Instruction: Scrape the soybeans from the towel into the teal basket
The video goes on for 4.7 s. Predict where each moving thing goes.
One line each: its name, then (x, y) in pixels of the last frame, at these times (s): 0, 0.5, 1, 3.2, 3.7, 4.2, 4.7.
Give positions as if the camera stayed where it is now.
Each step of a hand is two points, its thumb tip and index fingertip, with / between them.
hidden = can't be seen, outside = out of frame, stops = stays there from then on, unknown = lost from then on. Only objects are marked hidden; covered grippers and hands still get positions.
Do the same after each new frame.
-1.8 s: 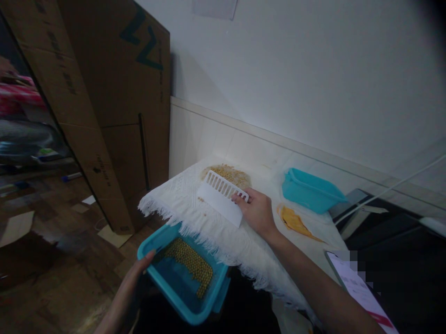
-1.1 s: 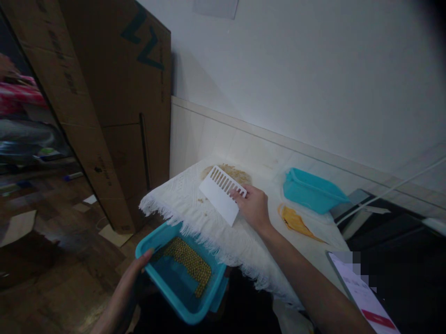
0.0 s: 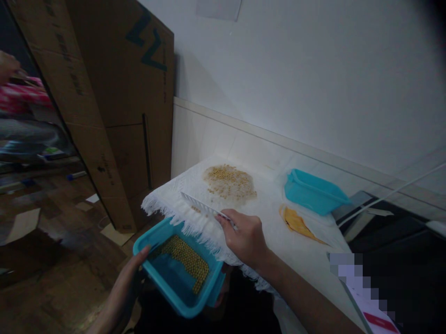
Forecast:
teal plastic basket: (179, 266) (179, 266) (179, 268) (166, 257) stops
white slotted plastic scraper: (207, 210) (217, 208) (224, 191) (197, 198) (182, 220) (225, 186) (221, 187)
yellow soybeans: (197, 210) (224, 173) (209, 190) (192, 205) (220, 173) (213, 191) (210, 194)
left hand: (150, 243)/(156, 248) (150, 244)/(156, 247) (151, 244)/(159, 249) (137, 239)/(141, 244) (139, 240)/(144, 243) (140, 240)/(144, 243) (142, 240)/(143, 246)
right hand: (220, 216)/(217, 221) (232, 212)/(230, 216) (233, 184)/(233, 193) (210, 202)/(208, 205) (204, 223)/(202, 228) (233, 183)/(233, 186) (227, 184)/(227, 186)

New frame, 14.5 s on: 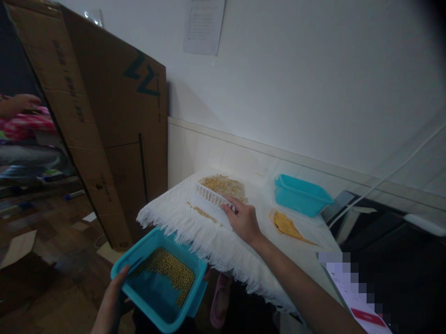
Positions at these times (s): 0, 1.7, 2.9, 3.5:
teal plastic basket: (160, 279) (181, 287) (177, 287) (176, 285)
white slotted plastic scraper: (214, 203) (235, 231) (220, 239) (228, 225)
left hand: (127, 262)/(137, 266) (152, 261)/(160, 264) (147, 260)/(155, 266) (146, 261)/(155, 267)
right hand: (224, 205)/(220, 197) (251, 234)/(246, 226) (240, 239)/(234, 232) (243, 227)/(238, 220)

